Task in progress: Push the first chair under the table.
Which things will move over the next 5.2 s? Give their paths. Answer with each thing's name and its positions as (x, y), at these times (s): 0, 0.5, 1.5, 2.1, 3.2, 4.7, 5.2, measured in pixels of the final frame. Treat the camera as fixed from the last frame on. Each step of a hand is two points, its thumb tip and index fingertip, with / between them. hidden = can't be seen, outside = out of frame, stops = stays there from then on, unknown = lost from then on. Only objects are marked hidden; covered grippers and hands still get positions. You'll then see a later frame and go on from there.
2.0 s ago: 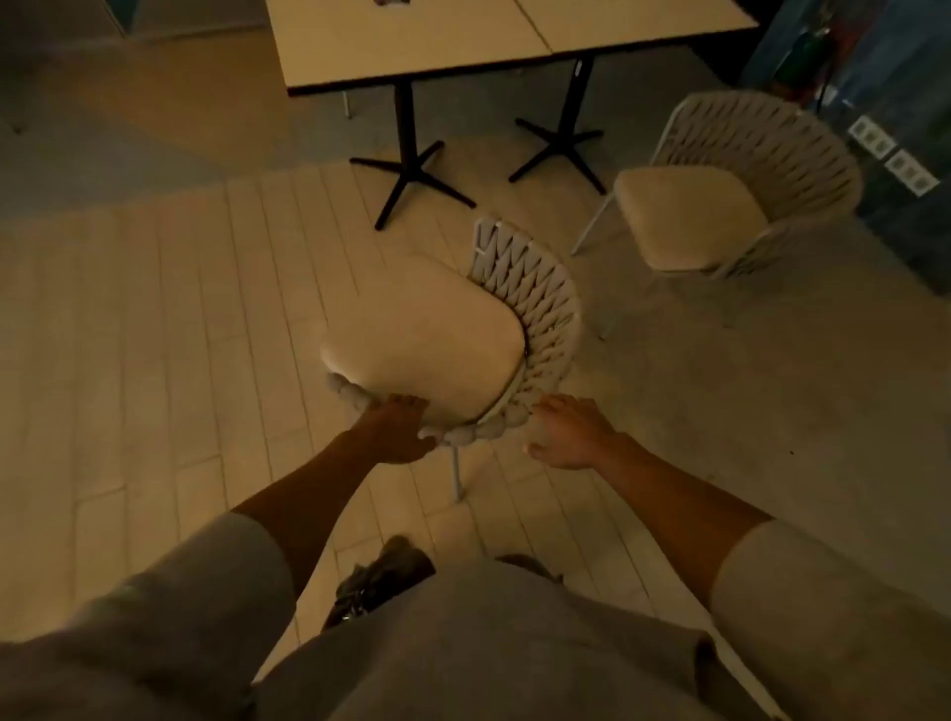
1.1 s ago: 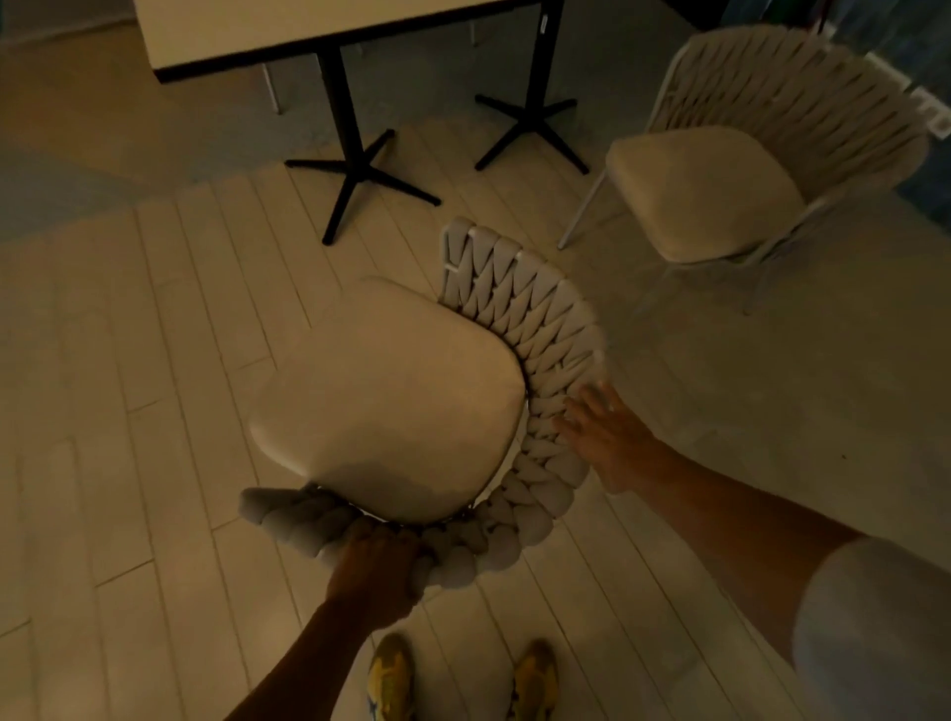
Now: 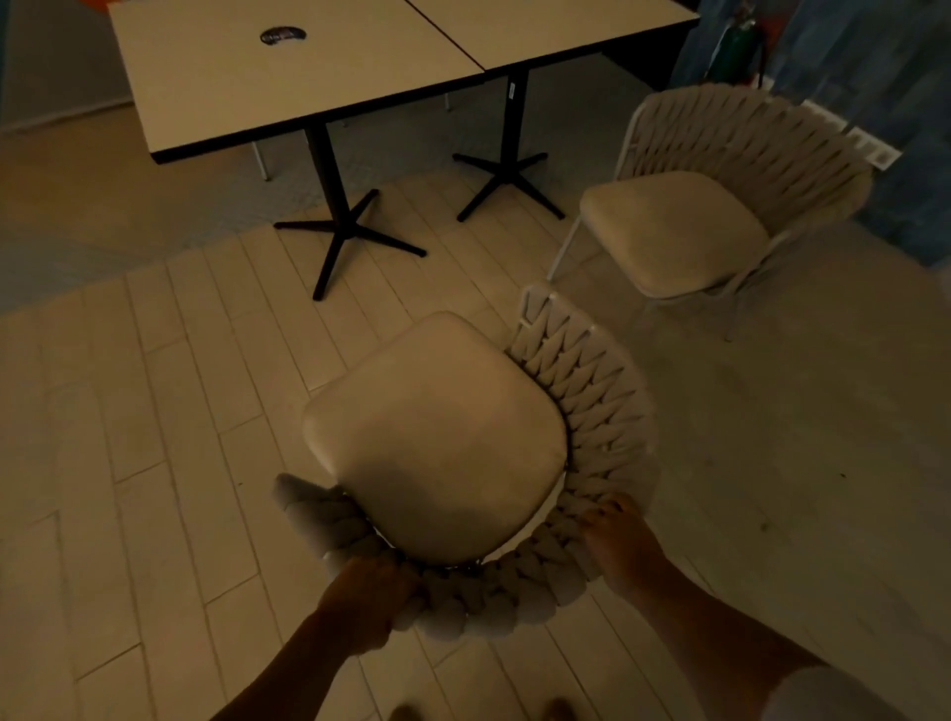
beige woven-back chair: (468, 461) (494, 435) (509, 440) (509, 433) (572, 423) (573, 420) (556, 398)
left hand: (390, 612)/(405, 596) (353, 556)/(376, 527) (522, 579)/(504, 547) (513, 577)/(502, 559) (592, 553)/(584, 525) (505, 522)/(493, 544) (472, 492)/(469, 512)
right hand: (601, 590)/(601, 572) (568, 566)/(553, 528) (650, 452)/(695, 465) (602, 538)/(610, 506) (720, 496)/(687, 490) (699, 388)/(724, 390) (678, 363)/(691, 366)

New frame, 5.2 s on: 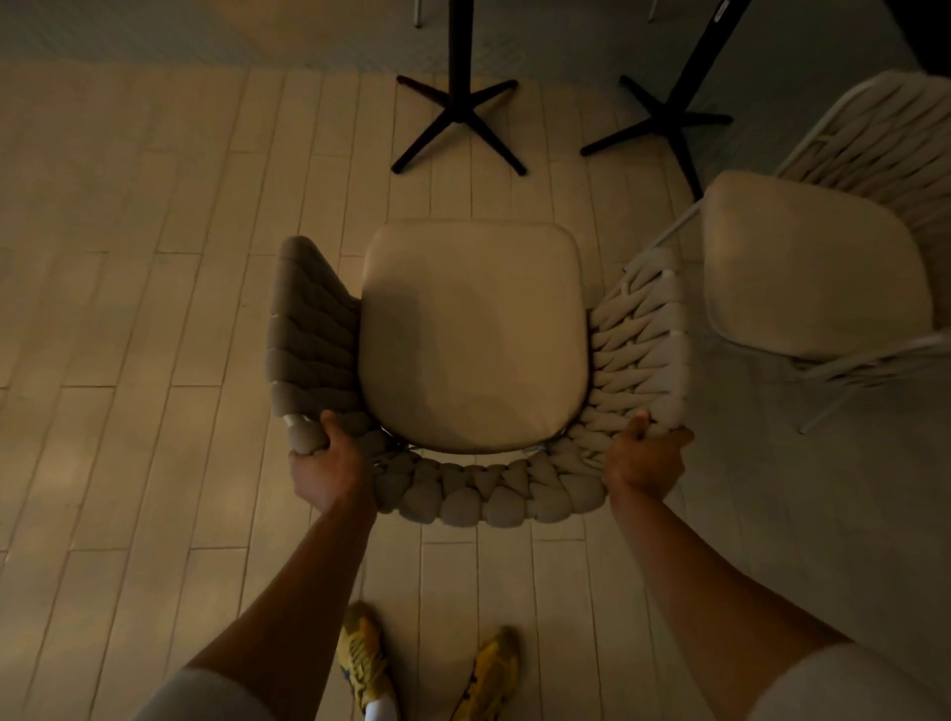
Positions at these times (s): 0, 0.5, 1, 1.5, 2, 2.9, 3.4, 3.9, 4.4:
beige woven-back chair: (477, 372) (463, 336) (466, 334) (470, 332) (466, 305) (473, 248) (481, 221) (489, 192) (491, 188)
left hand: (325, 415)/(322, 433) (326, 385)/(301, 399) (390, 440)/(376, 423) (421, 410)/(402, 423) (418, 340)/(404, 357) (413, 214)/(396, 238) (437, 170)/(413, 192) (467, 110)/(442, 135) (472, 97)/(446, 125)
right hand: (649, 413)/(669, 426) (616, 391)/(653, 381) (548, 433)/(564, 442) (537, 410)/(558, 436) (531, 354)/(548, 373) (513, 224)/(526, 248) (533, 180)/(550, 203) (553, 127)/(571, 141) (557, 117)/(572, 132)

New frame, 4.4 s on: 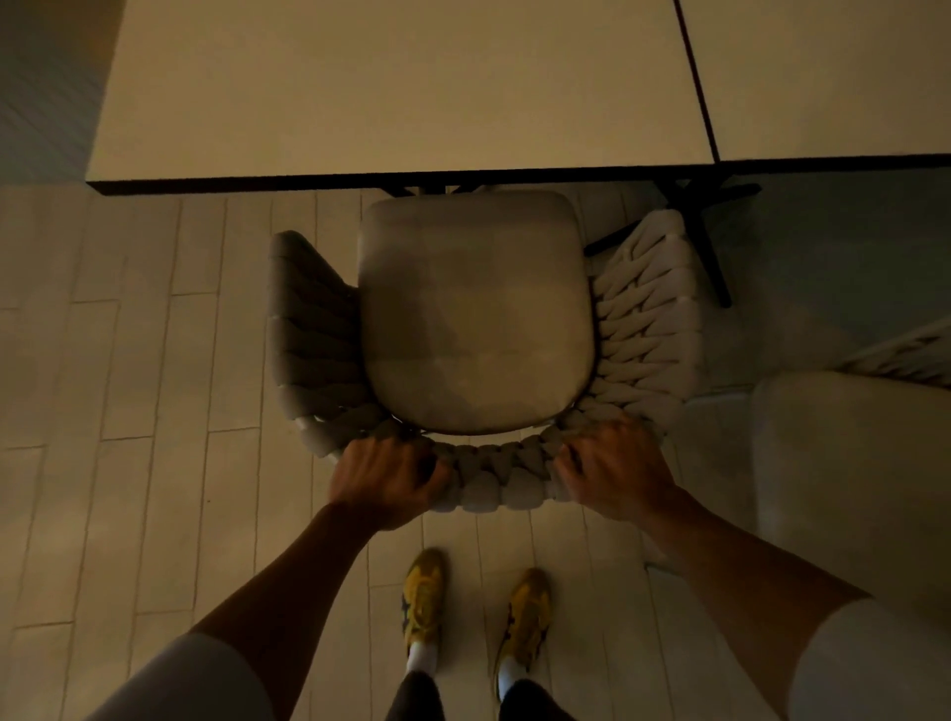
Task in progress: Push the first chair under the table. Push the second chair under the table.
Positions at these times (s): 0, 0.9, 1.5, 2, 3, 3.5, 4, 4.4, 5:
beige woven-back chair: (481, 349) (478, 325) stops
left hand: (449, 454)/(417, 469) (501, 605)/(505, 526) outside/(798, 627) outside outside outside outside outside outside
right hand: (569, 446)/(591, 471) (641, 648)/(684, 587) outside outside outside outside outside outside outside

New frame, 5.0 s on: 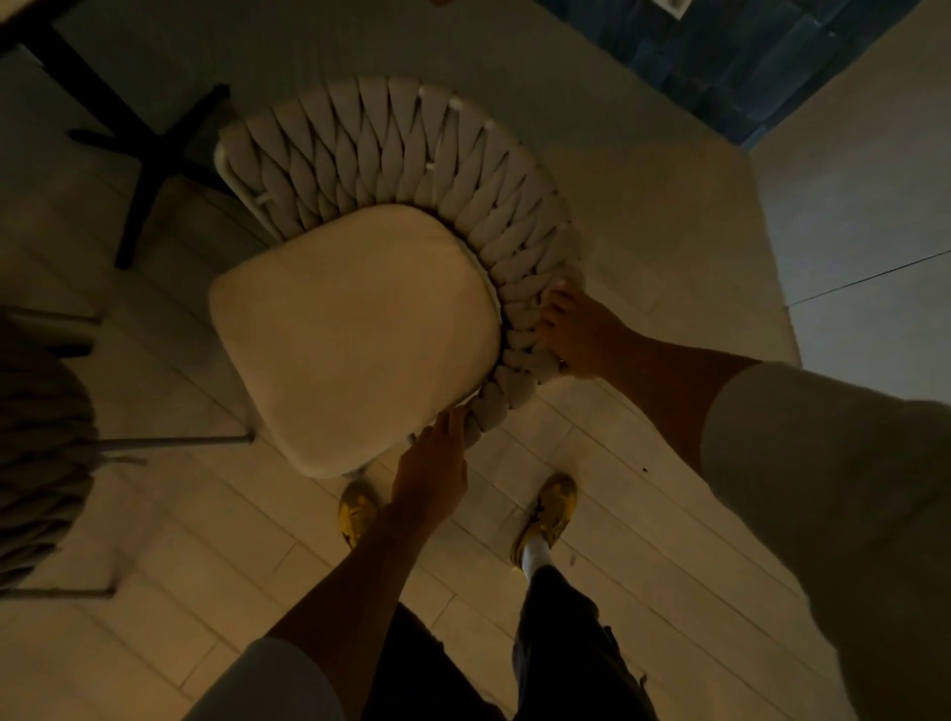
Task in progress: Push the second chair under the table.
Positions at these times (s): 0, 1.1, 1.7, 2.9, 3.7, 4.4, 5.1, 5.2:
beige woven-back chair: (394, 285) (394, 285) (493, 325) (480, 314) (450, 298) (422, 300) stops
left hand: (462, 461)/(457, 407) (440, 526)/(470, 466) (430, 509)/(458, 464) (562, 492)/(566, 444) (372, 463)/(405, 422) (453, 473)/(430, 416) (441, 449)/(423, 428) (441, 447)/(422, 429)
right hand: (561, 374)/(544, 328) (596, 507)/(594, 451) (564, 530)/(566, 492) (658, 375)/(635, 330) (535, 440)/(537, 389) (494, 428)/(515, 352) (577, 293)/(619, 286) (581, 290)/(610, 294)

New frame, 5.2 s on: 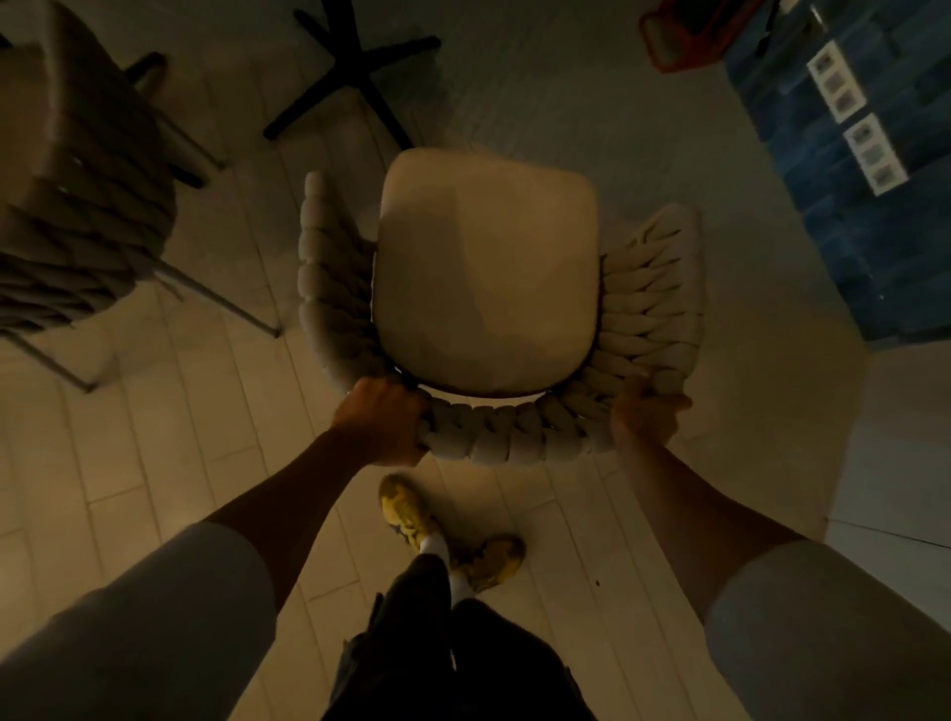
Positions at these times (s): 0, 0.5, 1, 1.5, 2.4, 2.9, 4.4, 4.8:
beige woven-back chair: (496, 305) (488, 309) (461, 299) (460, 301) (452, 281) (423, 230) (388, 108) (383, 94)
left hand: (429, 440)/(423, 414) (440, 454)/(430, 429) (461, 449)/(451, 412) (497, 464)/(456, 419) (478, 435)/(442, 399) (436, 363)/(406, 335) (386, 179)/(367, 167) (382, 164)/(365, 154)
right hand: (645, 379)/(670, 399) (645, 355)/(676, 378) (624, 320)/(653, 324) (568, 412)/(574, 389) (566, 399)/(554, 366) (532, 332)/(523, 309) (508, 172)/(479, 163) (499, 154)/(469, 144)

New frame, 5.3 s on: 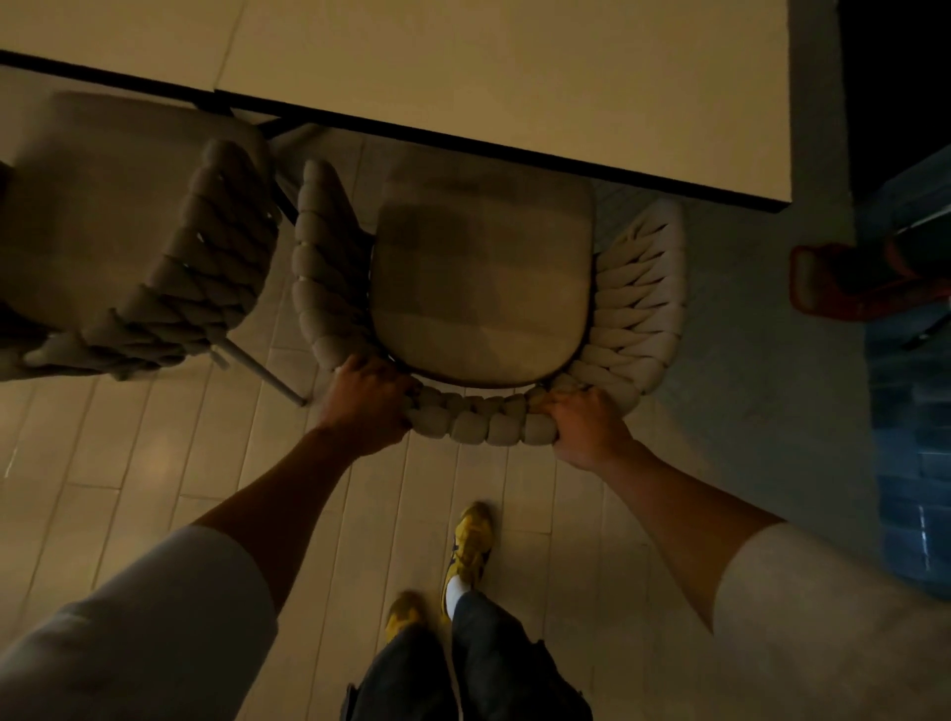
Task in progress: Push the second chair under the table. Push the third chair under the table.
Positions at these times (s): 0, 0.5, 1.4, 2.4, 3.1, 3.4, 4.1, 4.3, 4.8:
beige woven-back chair: (487, 297) (239, 217) (239, 217) (239, 217) (239, 217) (239, 217) hidden hidden hidden
left hand: (408, 422)/(416, 389) (386, 467)/(384, 408) outside outside outside outside outside outside outside
right hand: (552, 435)/(535, 418) (512, 462)/(531, 412) outside outside outside outside outside outside outside

